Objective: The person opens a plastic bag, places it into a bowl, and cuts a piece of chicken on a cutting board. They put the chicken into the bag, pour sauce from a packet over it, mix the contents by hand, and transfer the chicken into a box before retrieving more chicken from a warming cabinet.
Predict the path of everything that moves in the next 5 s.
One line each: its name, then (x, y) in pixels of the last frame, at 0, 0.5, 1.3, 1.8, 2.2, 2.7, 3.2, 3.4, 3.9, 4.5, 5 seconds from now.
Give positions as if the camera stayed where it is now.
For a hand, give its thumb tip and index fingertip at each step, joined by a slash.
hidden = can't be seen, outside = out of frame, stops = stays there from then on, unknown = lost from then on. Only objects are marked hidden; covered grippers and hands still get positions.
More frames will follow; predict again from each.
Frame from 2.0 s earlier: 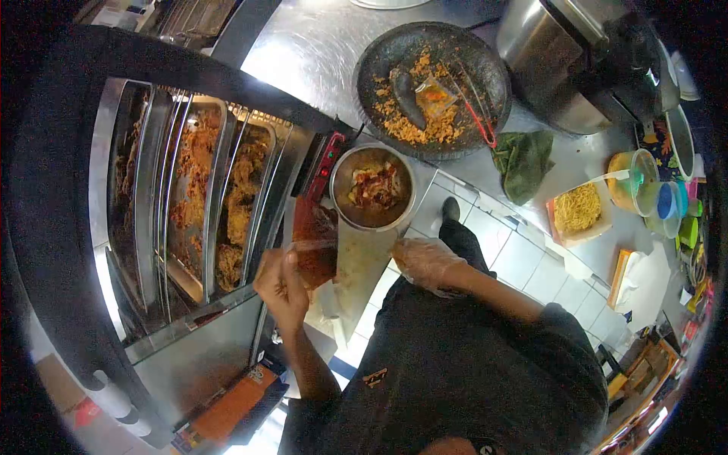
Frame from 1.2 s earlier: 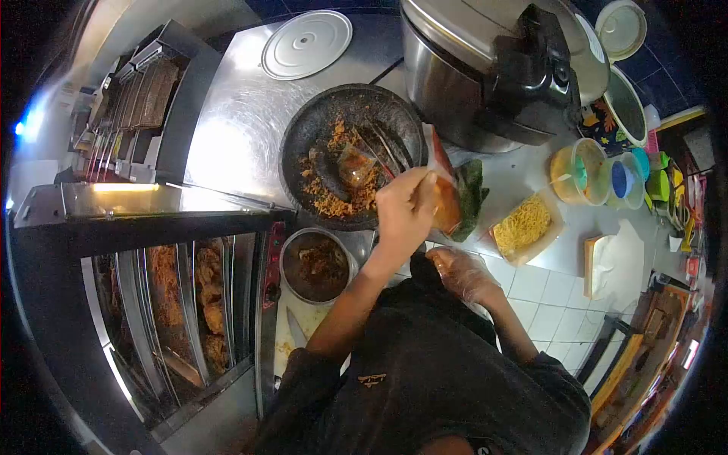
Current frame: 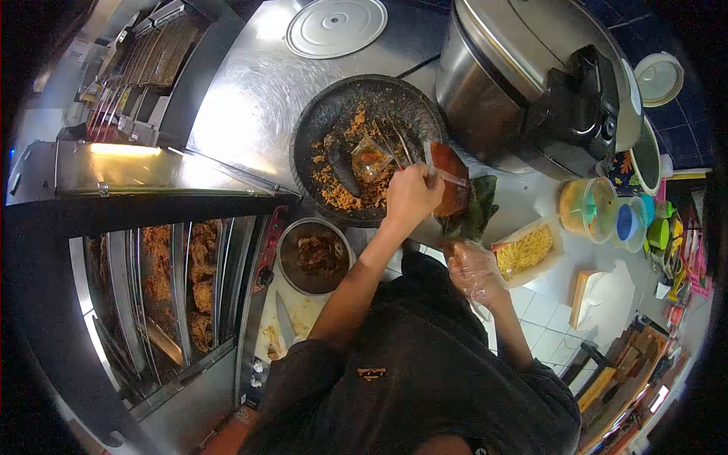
steel mixing bowl: (314, 257) (314, 257) (314, 257) (316, 254) (318, 250) (321, 247) (317, 247) (319, 248) stops
left hand: (439, 176)/(426, 183) (441, 164)/(433, 161) (441, 157)/(432, 146) (293, 280)/(284, 280) (295, 278)/(290, 273) (298, 275)/(295, 268) (290, 277)/(288, 269) (288, 277)/(292, 270) (292, 273)/(293, 266) stops
right hand: (450, 258)/(456, 255) (446, 254)/(449, 244) (450, 249)/(454, 244) (309, 258)/(301, 243) (311, 257)/(305, 244) (312, 256)/(304, 246) (307, 258)/(295, 246) (311, 257)/(299, 246) (308, 257)/(298, 243) (312, 261)/(297, 246) (321, 253)/(306, 243)

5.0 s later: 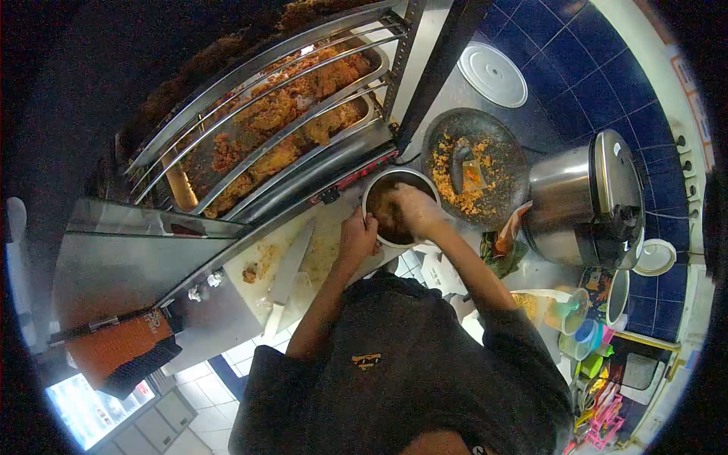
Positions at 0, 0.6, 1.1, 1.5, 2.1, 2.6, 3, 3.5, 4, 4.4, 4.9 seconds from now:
steel mixing bowl: (402, 207) (424, 258) (453, 319) (476, 373) (498, 382) (507, 380) (520, 376) (526, 377) (520, 378) stops
sauced chopped chicken pieces: (390, 210) (413, 251) (450, 325) (463, 374) (481, 372) (492, 374) (506, 377) (506, 377) (504, 373) (535, 377) (533, 371)
left hand: (370, 210)/(368, 210) (390, 257)/(391, 246) (427, 323)/(429, 301) (460, 377)/(461, 367) (490, 380)/(487, 377) (503, 373)/(500, 369) (518, 370)/(515, 370) (528, 370)/(523, 371) (524, 370)/(517, 371) (519, 370)/(513, 370) (518, 369)/(512, 369)
right hand: (399, 213)/(391, 196) (426, 252)/(430, 236) (464, 335)/(475, 317) (464, 387)/(478, 372) (479, 386)/(491, 373) (494, 386)/(502, 375) (516, 388)/(515, 381) (520, 386)/(515, 381) (527, 372)/(518, 363) (553, 379)/(549, 370) (548, 374)/(548, 367)

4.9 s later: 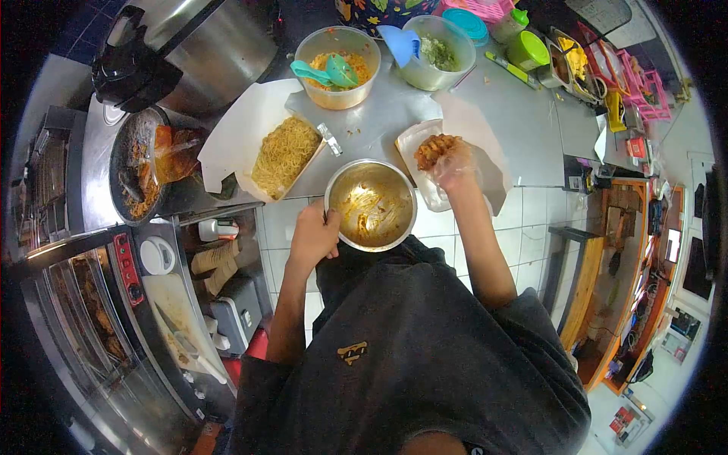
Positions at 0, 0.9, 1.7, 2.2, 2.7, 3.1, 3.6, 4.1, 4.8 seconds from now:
steel mixing bowl: (371, 205) (382, 193) (376, 188) (360, 190) (354, 194) (353, 195) (301, 221) (143, 271) (139, 262)
sauced chopped chicken pieces: (436, 151) (420, 145) stops
left hand: (333, 210)/(336, 215) (346, 207)/(344, 195) (345, 200)/(332, 180) (325, 201)/(327, 205) (321, 208)/(324, 207) (319, 209)/(321, 199) (268, 249)/(276, 245) (150, 296)/(155, 291) (138, 298)/(140, 296)
right hand: (453, 133)/(437, 129) (374, 213)/(365, 194) (365, 217)/(355, 206) (424, 159)/(421, 152) (428, 145)/(432, 136) (432, 152)/(427, 143) (435, 139)/(434, 134) (175, 224)/(176, 241) (116, 274)/(120, 262)

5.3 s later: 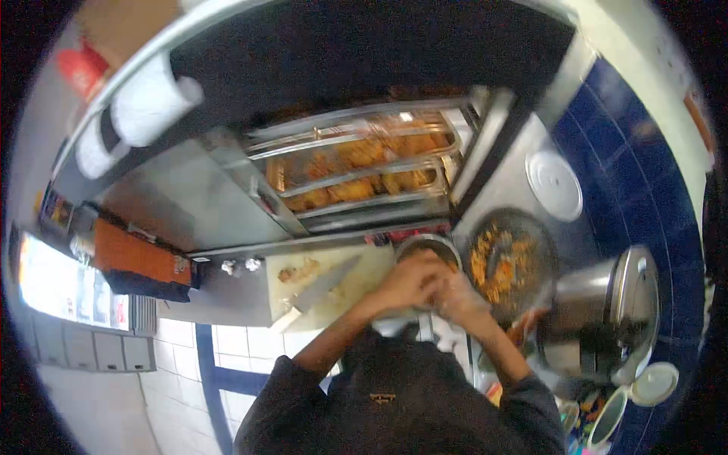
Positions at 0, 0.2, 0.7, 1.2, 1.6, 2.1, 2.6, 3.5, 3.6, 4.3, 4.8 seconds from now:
left hand: (438, 281)/(445, 270) (431, 278)/(441, 270) (430, 269)/(424, 263) (433, 263)/(432, 260) (427, 266)/(430, 258) (375, 252)/(376, 243) (248, 260)/(247, 255) (434, 273)/(422, 269) (434, 275)/(421, 273) (418, 263)/(412, 260) (435, 266)/(429, 262)
right hand: (428, 288)/(425, 274) (426, 291)/(425, 287) (441, 289)/(436, 286) (441, 289)/(436, 278) (436, 283)/(442, 270) (453, 258)/(443, 251) (443, 272)/(441, 261) (426, 274)/(429, 276) (429, 275)/(431, 277) (409, 288)/(407, 277) (423, 289)/(423, 283)

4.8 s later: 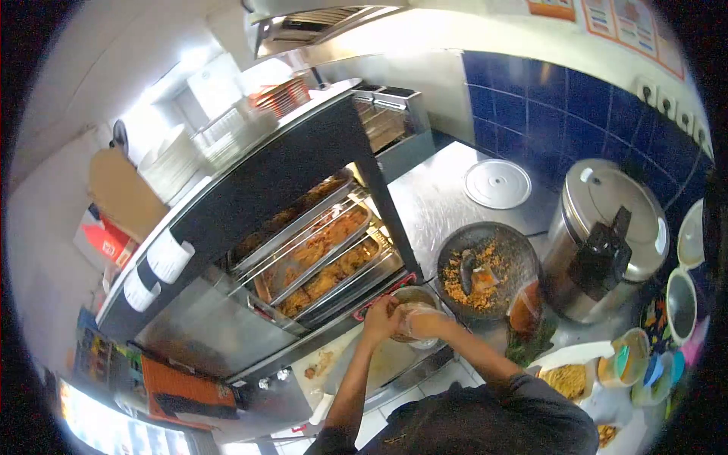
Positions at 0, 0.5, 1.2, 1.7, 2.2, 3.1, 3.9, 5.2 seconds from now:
left hand: (400, 302)/(396, 303) (406, 307)/(406, 305) (403, 303)/(403, 303) (406, 299)/(405, 297) (406, 299)/(406, 297) (367, 330)/(364, 323) (326, 379)/(321, 383) (278, 403)/(280, 402)
right hand: (405, 326)/(406, 322) (410, 332)/(411, 327) (417, 332)/(415, 330) (421, 319)/(419, 314) (434, 314)/(424, 306) (435, 337)/(440, 336) (394, 365)/(395, 362) (273, 364)/(274, 365)

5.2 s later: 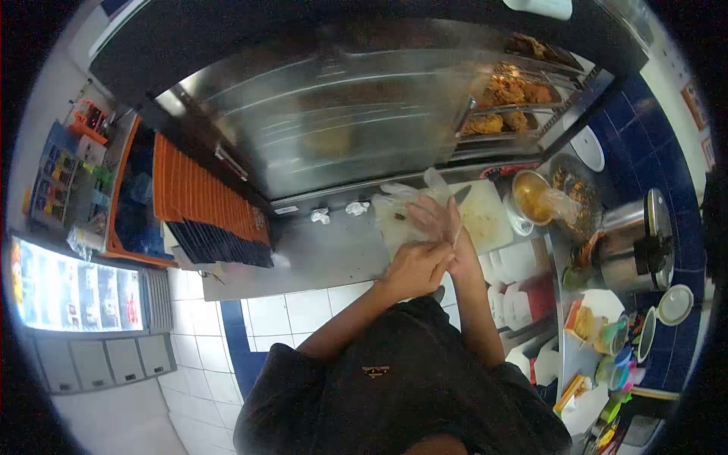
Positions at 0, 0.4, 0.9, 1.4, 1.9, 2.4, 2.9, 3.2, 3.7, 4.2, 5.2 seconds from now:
sliding glass cabinet door: (330, 119) (330, 119) (330, 119) (347, 109) (423, 97) (531, 88) (519, 99) stops
steel tray of fried chicken bites: hidden hidden hidden hidden (219, 80) (219, 80) (205, 88) (185, 113) (223, 159) (204, 180) (279, 145)
handful of fried chicken bites: hidden hidden hidden hidden hidden hidden hidden (242, 94) (242, 94) (250, 163) (539, 178)
left hand: (448, 255)/(446, 254) (437, 269)/(440, 262) (311, 200)/(288, 191) (257, 168)/(229, 155) (326, 156)/(315, 135) (427, 154)/(431, 132) (400, 139)/(401, 122) (240, 146)/(251, 130) (254, 239)/(269, 235) (253, 243)/(267, 238) (243, 240)/(253, 225)
right hand: (457, 196)/(418, 196) (435, 189)/(403, 188) (464, 169)/(407, 164) (474, 168)/(458, 164) (385, 156)/(380, 136) (363, 67)/(362, 47) (289, 69)/(306, 53) (287, 109)/(292, 95) (294, 120)/(289, 85) (252, 175)/(254, 132) (536, 174)/(534, 168)

